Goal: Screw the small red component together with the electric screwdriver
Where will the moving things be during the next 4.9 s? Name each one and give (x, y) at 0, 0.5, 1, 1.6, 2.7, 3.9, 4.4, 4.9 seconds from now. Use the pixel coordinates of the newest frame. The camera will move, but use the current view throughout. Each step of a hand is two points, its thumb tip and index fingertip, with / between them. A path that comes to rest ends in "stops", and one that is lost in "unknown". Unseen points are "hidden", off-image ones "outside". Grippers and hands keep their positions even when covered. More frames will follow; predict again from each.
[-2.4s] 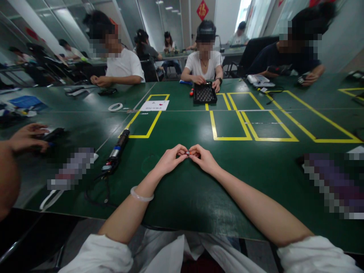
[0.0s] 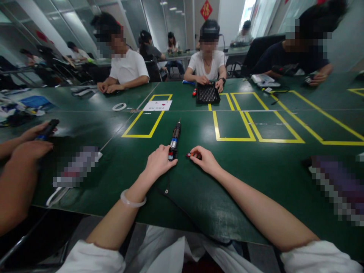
black and blue corded electric screwdriver: (175, 141) (187, 142) (186, 141) (161, 144) (113, 149) stops
left hand: (177, 160)/(171, 149) (189, 160)/(184, 148) (189, 159)/(184, 147) (160, 161)/(156, 147) unknown
right hand: (192, 158)/(191, 155) (191, 159)/(190, 157) (192, 160)/(190, 157) (189, 164)/(186, 162) (189, 164)/(187, 162) (192, 158)/(190, 154) stops

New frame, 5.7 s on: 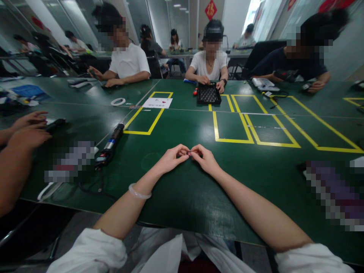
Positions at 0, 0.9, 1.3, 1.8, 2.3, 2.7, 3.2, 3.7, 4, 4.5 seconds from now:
black and blue corded electric screwdriver: (111, 144) (111, 144) (111, 144) (111, 144) (111, 144) (111, 144) (112, 141) (139, 142) (158, 142) (187, 142)
left hand: (189, 156)/(190, 153) (187, 152)/(188, 155) (187, 154)/(187, 152) (187, 155)/(187, 152) (187, 156)/(187, 153) (184, 151)/(183, 146) (123, 149)/(115, 143) unknown

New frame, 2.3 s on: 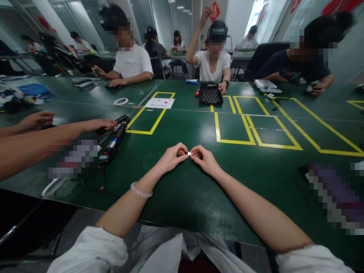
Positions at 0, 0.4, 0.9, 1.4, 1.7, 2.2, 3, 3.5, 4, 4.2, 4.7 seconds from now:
black and blue corded electric screwdriver: (113, 143) (113, 143) (116, 140) (142, 141) (160, 141) (189, 141) (185, 142) (140, 142) (124, 139) (124, 140) (124, 142)
left hand: (189, 155)/(188, 153) (186, 150)/(185, 146) (126, 147)/(118, 142) unknown
right hand: (191, 156)/(192, 154) (192, 155)/(192, 153) (191, 157)/(191, 154) (190, 157)/(190, 155) (191, 158)/(190, 155) (191, 159)/(191, 157) (189, 164)/(186, 152) (188, 163)/(186, 156) (189, 163)/(186, 159) stops

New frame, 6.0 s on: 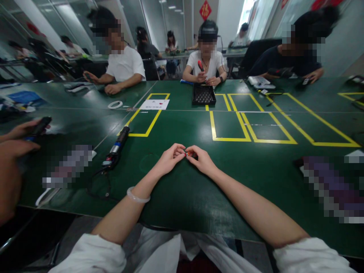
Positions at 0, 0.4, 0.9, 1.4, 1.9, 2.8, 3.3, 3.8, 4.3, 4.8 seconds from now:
black and blue corded electric screwdriver: (116, 147) (116, 147) (116, 147) (116, 147) (116, 147) (116, 147) (119, 144) (148, 142) (181, 141) (184, 142)
left hand: (185, 155)/(185, 150) (186, 158)/(188, 153) (185, 155)/(186, 153) (185, 154)/(186, 155) (186, 154)/(185, 156) (183, 154)/(184, 151) (132, 153)/(124, 143) unknown

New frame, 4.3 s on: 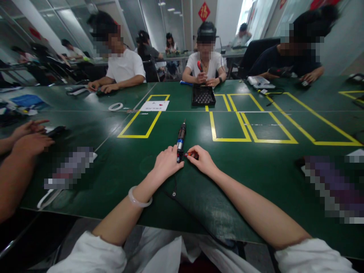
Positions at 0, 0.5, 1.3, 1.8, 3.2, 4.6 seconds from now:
black and blue corded electric screwdriver: (181, 142) (184, 143) (183, 143) (140, 149) (111, 150) (111, 150)
left hand: (182, 161)/(177, 149) (185, 161)/(181, 148) (185, 159)/(181, 146) (140, 164)/(135, 152) (183, 149)/(186, 147) (185, 155)/(185, 152)

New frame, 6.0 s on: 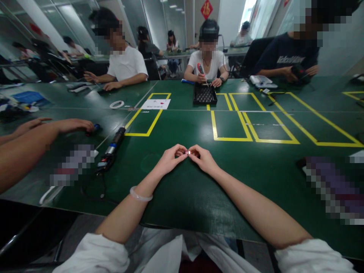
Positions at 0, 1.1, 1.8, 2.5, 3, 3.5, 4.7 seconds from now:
black and blue corded electric screwdriver: (113, 147) (113, 147) (113, 147) (113, 147) (113, 147) hidden (184, 140)
left hand: (187, 155)/(188, 152) (185, 151)/(187, 155) (187, 153)/(187, 153) (186, 156)/(187, 151) (127, 157)/(121, 147) unknown

